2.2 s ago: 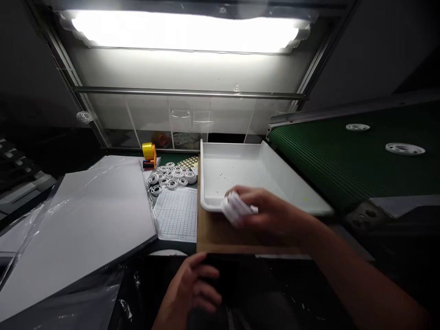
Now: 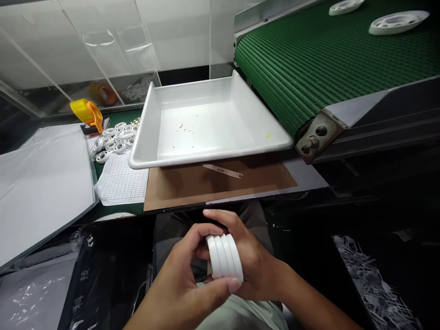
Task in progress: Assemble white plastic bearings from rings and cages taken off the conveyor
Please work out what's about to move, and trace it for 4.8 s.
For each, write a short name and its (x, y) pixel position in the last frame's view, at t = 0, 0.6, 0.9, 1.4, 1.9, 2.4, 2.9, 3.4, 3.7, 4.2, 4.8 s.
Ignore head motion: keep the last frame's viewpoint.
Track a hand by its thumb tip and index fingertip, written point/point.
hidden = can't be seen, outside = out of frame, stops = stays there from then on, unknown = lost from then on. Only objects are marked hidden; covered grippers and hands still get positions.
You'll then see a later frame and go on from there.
white plastic bearing ring: (214, 257) (217, 262) (216, 258) (215, 258) (215, 260) (205, 267) (195, 274) (181, 278) (168, 288) (165, 287) (170, 285)
stack of wide white plastic rings: (233, 257) (236, 261) (237, 261) (236, 261) (234, 262) (224, 253) (201, 266) (190, 271) (180, 279) (175, 279) (180, 276)
left hand: (240, 278)/(225, 240) (239, 289)/(232, 246) (243, 281)/(235, 243) (244, 289)/(230, 236) (250, 303)/(235, 246) (217, 263)/(224, 236) (219, 298)/(205, 238) (199, 300)/(186, 246) (193, 321)/(180, 252) outside/(177, 256) (166, 317)/(192, 252)
right hand: (208, 282)/(196, 246) (207, 282)/(203, 222) (213, 269)/(207, 227) (212, 264)/(212, 219) (214, 262)/(207, 246) (207, 269)/(208, 229) (209, 251)/(200, 227) (204, 261)/(189, 233) (199, 271)/(185, 243) (193, 267)/(177, 255) (194, 289)/(186, 277)

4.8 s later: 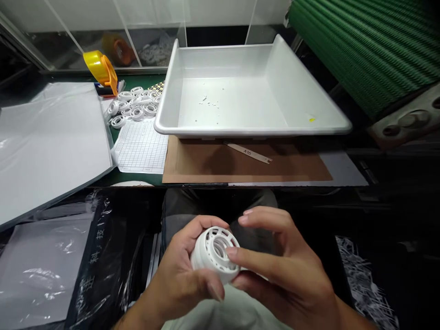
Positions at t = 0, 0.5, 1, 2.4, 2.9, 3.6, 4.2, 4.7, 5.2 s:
white plastic bearing ring: (210, 259) (219, 279) (215, 281) (219, 284) (211, 267) (216, 273) (215, 275) (190, 261) (167, 227)
white plastic bearing ring: hidden (222, 269) (221, 265) (226, 271) (225, 267) (284, 233) (259, 264) (187, 266) (202, 164)
stack of wide white plastic rings: (221, 251) (277, 203) (267, 225) (282, 248) (246, 270) (299, 232) (274, 263) (218, 262) hidden
left hand: (219, 294)/(227, 229) (194, 260)/(238, 221) (173, 278)/(234, 215) (181, 272)/(232, 210) (212, 260)/(227, 208) (198, 247)/(222, 201) (181, 272)/(219, 203) (203, 267)/(211, 205) (153, 202)/(171, 198)
right hand: (241, 268)/(228, 254) (302, 201)/(273, 213) (253, 271)/(244, 240) (259, 290)/(243, 266) (226, 324)/(224, 294) (289, 270)/(268, 249) (250, 327)/(227, 283) (200, 302)/(193, 279) (204, 178)/(209, 177)

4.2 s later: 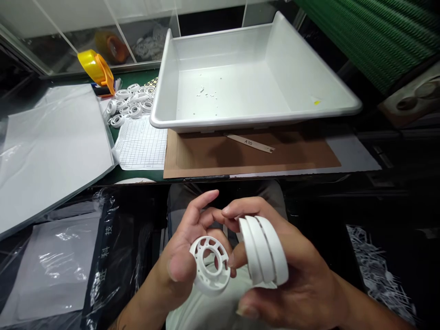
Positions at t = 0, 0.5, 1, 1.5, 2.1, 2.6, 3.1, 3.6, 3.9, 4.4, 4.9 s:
white plastic bearing ring: (210, 264) (189, 252) (167, 221) (157, 224) (167, 244) (160, 271) (162, 275) (163, 266) (176, 279) (176, 286) (181, 287)
white plastic bearing ring: (251, 251) (195, 251) (203, 158) stops
stack of wide white plastic rings: (269, 250) (216, 252) hidden hidden hidden hidden hidden hidden hidden hidden hidden
flat metal trimming knife: (252, 144) (252, 144) (252, 144) (243, 162) (216, 215) (193, 259) (192, 265) (201, 265) (198, 276) (199, 281) (202, 284)
left hand: (172, 262)/(216, 194) (197, 257)/(209, 198) (150, 197)/(170, 194) (138, 201)/(159, 200) (141, 242)/(184, 212) (162, 304)/(170, 237) (161, 316)/(173, 238) (108, 272)/(180, 224) (142, 231)/(197, 226) (142, 234)/(194, 233) (147, 231)/(198, 235)
right hand: (243, 313)/(223, 272) (198, 292)/(193, 270) (203, 172)/(208, 171) (228, 144)/(226, 139) (226, 222)/(196, 198) (190, 265)/(174, 217) (191, 270)/(170, 223) (203, 272)/(172, 228) (195, 276)/(172, 243) (189, 279)/(167, 247) (195, 291)/(172, 269)

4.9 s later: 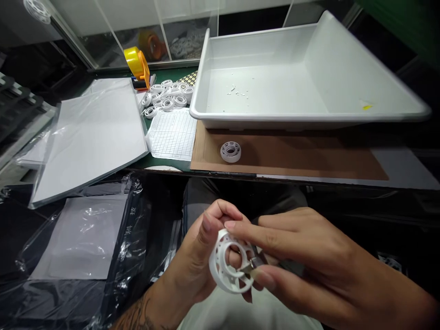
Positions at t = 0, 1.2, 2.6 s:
white plastic bearing ring: (231, 262) (223, 254) (226, 161)
flat metal trimming knife: (257, 262) (251, 249) (315, 165)
left hand: (199, 206)/(240, 221) (197, 254)/(224, 228) (247, 158)/(239, 169)
right hand: (260, 262)/(223, 244) (255, 246)/(228, 231) (291, 162)/(274, 158)

